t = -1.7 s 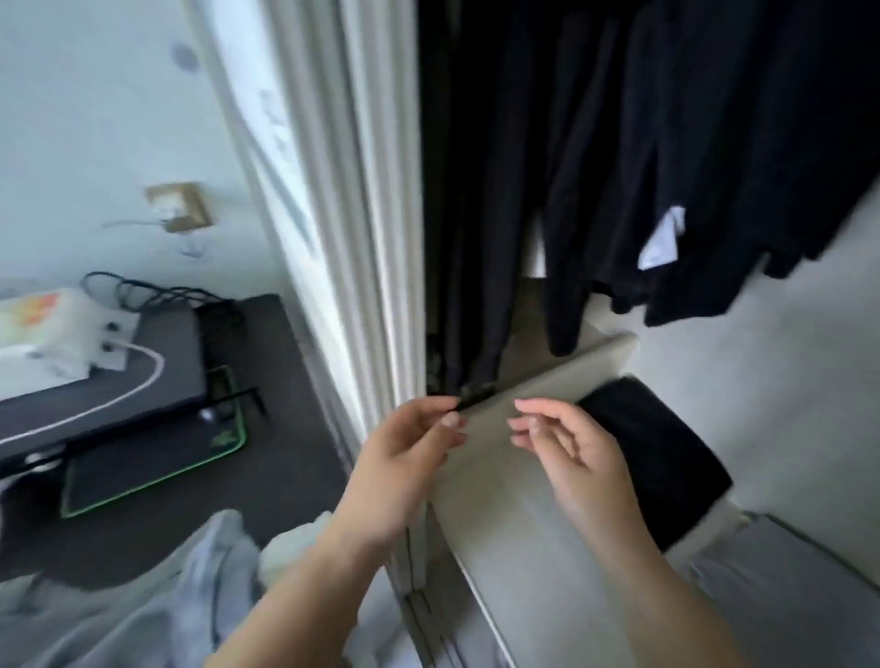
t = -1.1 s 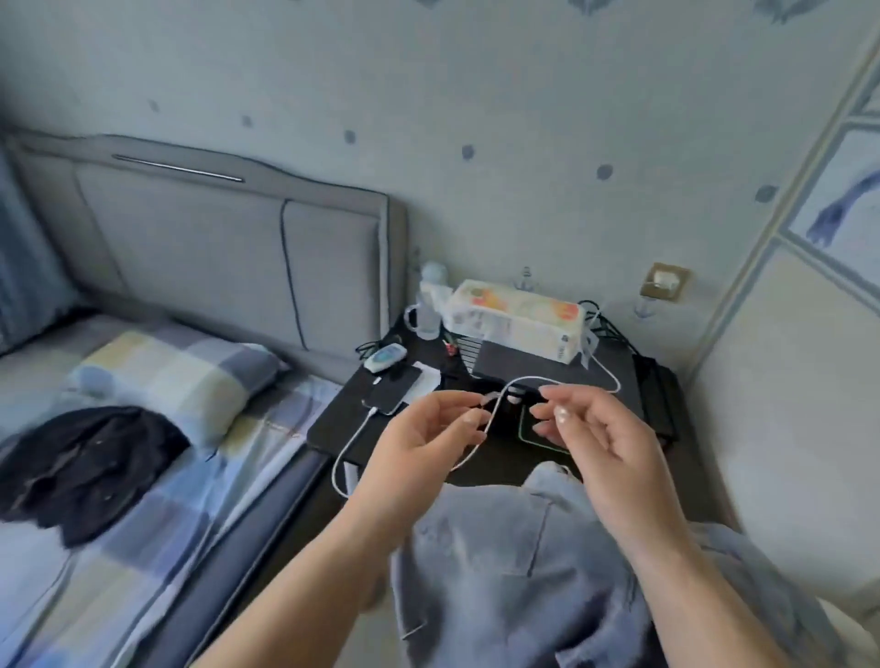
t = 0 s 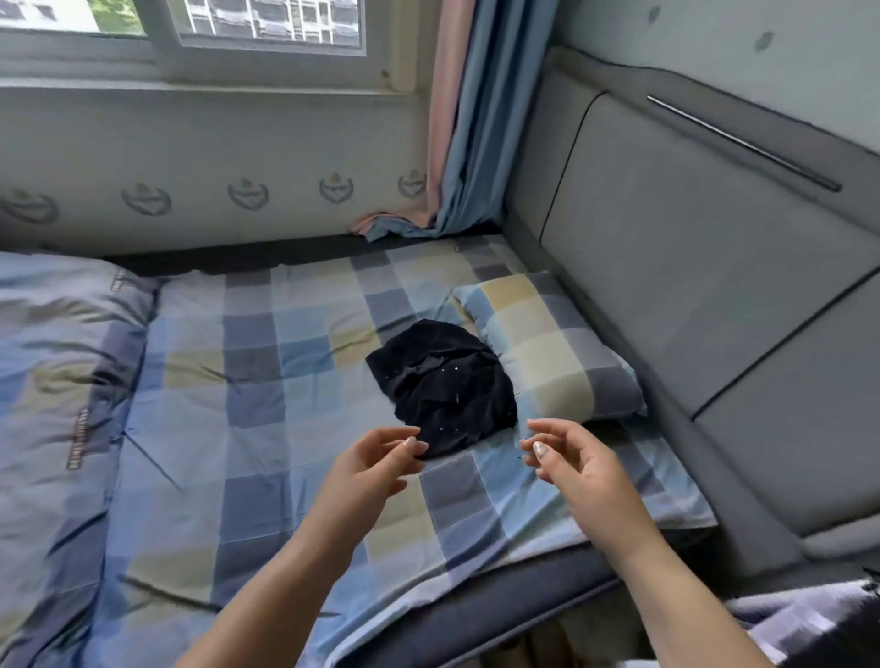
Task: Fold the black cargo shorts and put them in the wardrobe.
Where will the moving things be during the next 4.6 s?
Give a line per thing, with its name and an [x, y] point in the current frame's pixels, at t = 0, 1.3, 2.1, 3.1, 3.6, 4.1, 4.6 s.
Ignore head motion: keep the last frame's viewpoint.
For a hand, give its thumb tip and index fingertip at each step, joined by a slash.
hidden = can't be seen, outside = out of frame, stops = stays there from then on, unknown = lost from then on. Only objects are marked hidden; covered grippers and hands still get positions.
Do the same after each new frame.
black cargo shorts: [447, 386] [441, 387] [429, 365] [470, 441] [339, 449] [229, 445] [163, 437]
left hand: [409, 440]/[420, 433] [466, 409]/[468, 409] [440, 384]/[448, 390] [425, 440]/[415, 427] [284, 465]/[271, 457] [138, 440]/[153, 419] outside
right hand: [535, 447]/[523, 428] [501, 402]/[506, 400] [439, 397]/[442, 391] [487, 362]/[471, 370] [479, 315]/[461, 322] [405, 300]/[398, 313] [405, 319]/[390, 313]

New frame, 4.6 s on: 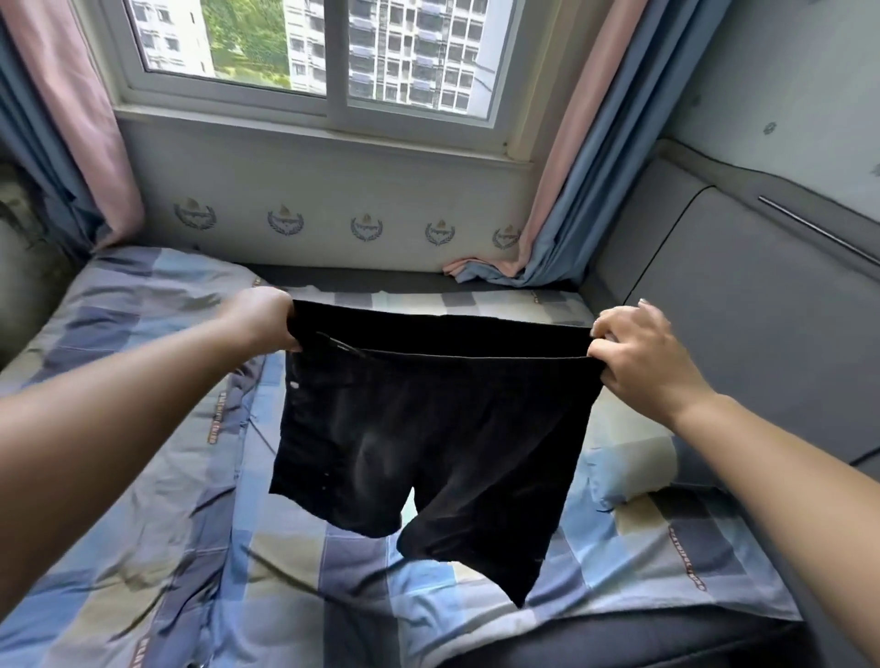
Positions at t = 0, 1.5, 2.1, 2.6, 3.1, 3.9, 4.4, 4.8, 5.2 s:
black cargo shorts: [433, 434] outside [435, 581] [409, 532] [400, 547] [420, 534] [451, 549] [458, 545] [460, 551]
left hand: [302, 342]/[286, 330] [257, 632]/[245, 615] [336, 496]/[324, 480] [345, 450]/[334, 428] [299, 564]/[287, 544] [368, 610]/[385, 581] [501, 591]/[506, 562] [523, 610]/[520, 583] [426, 652]/[406, 657]
right hand: [615, 371]/[608, 365] [698, 595]/[711, 573] [534, 493]/[540, 480] [457, 449]/[475, 437] [356, 514]/[358, 497] [353, 511]/[356, 495] [481, 493]/[478, 477] [514, 549]/[522, 542] [539, 616]/[544, 634]

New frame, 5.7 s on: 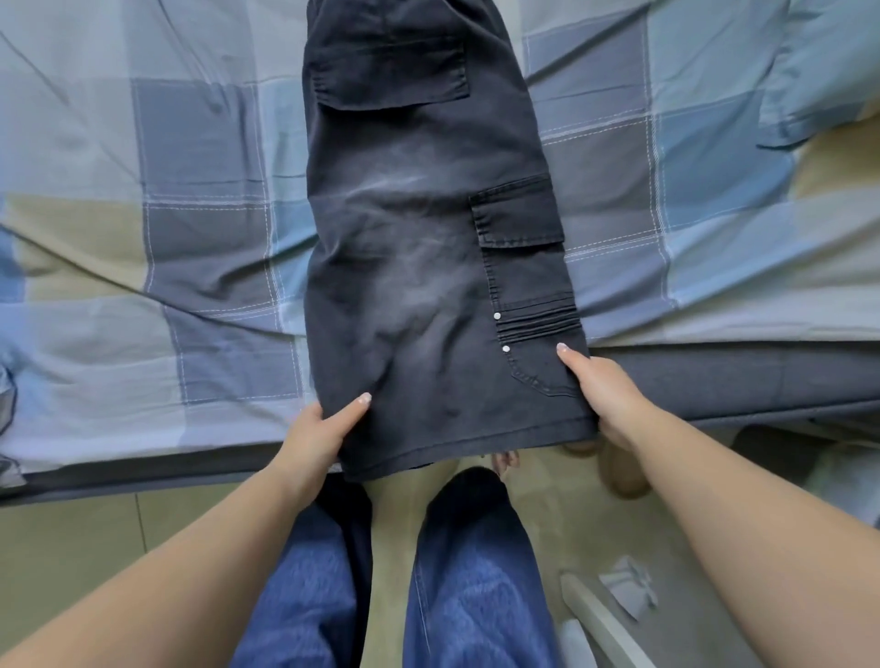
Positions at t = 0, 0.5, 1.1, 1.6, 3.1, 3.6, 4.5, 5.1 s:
black cargo shorts: [433, 241] [428, 275] [422, 266] [414, 180] [414, 172] [426, 201] hidden hidden
left hand: [371, 397]/[371, 387] [334, 448]/[335, 451] [295, 368]/[299, 365] [250, 59]/[251, 67] [337, 148]/[316, 145] [354, 166]/[333, 146] unknown
right hand: [550, 343]/[540, 363] [541, 411]/[544, 422] [594, 379]/[584, 364] [576, 48]/[576, 43] [492, 145]/[503, 143] [510, 172]/[512, 156] unknown

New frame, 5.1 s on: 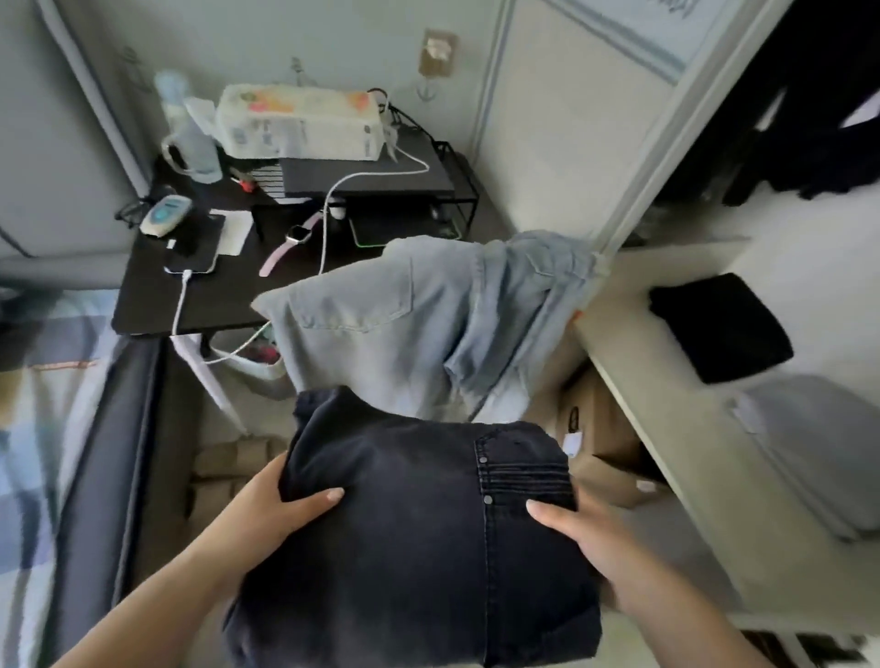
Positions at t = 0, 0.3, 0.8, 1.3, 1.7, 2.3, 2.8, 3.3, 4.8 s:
black cargo shorts: [419, 544] [592, 523] [704, 440] [766, 431] [854, 412] [825, 455] [824, 452] [785, 438] [785, 438]
left hand: [346, 500]/[334, 455] [585, 461]/[542, 426] [723, 355]/[692, 345] [778, 355]/[774, 347] [860, 345]/[867, 336] [832, 398]/[825, 387] [822, 406]/[834, 368] [838, 441]/[852, 418] [580, 168]/[589, 165]
right hand: [521, 508]/[517, 480] [730, 530]/[708, 494] [833, 450]/[829, 458] outside/[871, 444] outside outside outside [863, 449]/outside [633, 198]/[631, 183]

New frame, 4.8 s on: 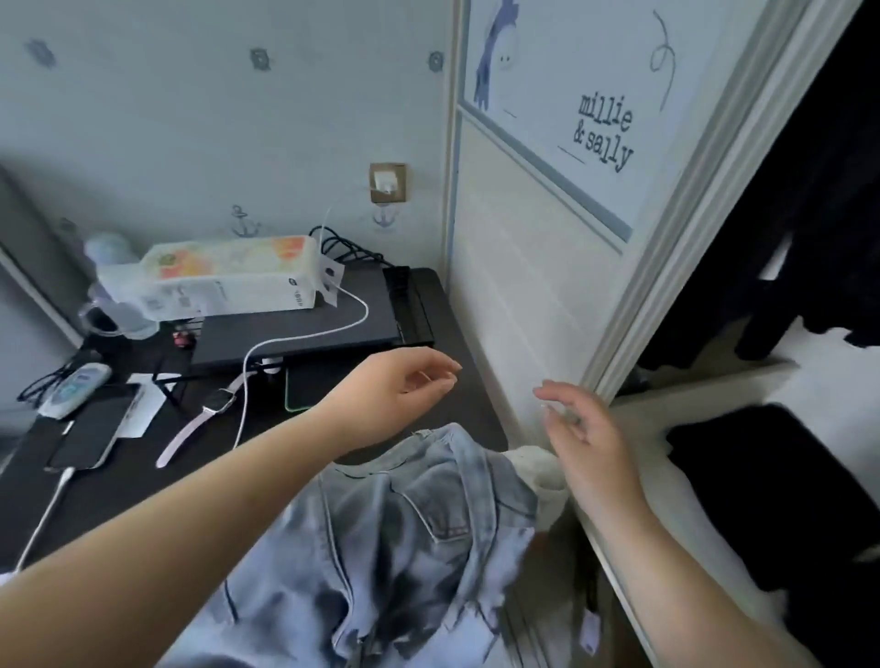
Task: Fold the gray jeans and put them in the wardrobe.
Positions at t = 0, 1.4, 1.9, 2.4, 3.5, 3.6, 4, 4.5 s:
gray jeans: [385, 551] [267, 625] outside outside hidden hidden hidden hidden
left hand: [450, 388]/[463, 380] [338, 411]/[332, 408] [27, 629]/[20, 621] unknown
right hand: [541, 413]/[530, 400] [286, 586]/[259, 536] [168, 656]/[41, 579] unknown

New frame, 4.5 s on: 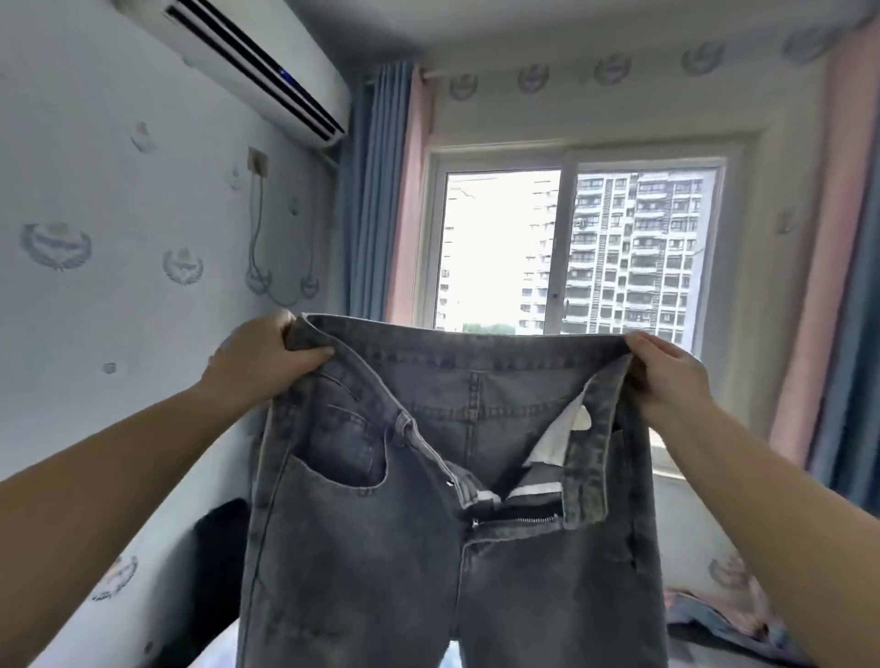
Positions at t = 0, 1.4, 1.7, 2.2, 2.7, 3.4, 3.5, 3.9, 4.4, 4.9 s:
gray jeans: [454, 530] outside outside outside outside outside outside outside outside outside
left hand: [336, 347]/[306, 348] outside outside outside outside outside outside outside outside outside
right hand: [619, 337]/[625, 334] [378, 564]/[363, 557] [276, 621]/[264, 621] outside outside outside outside outside outside outside

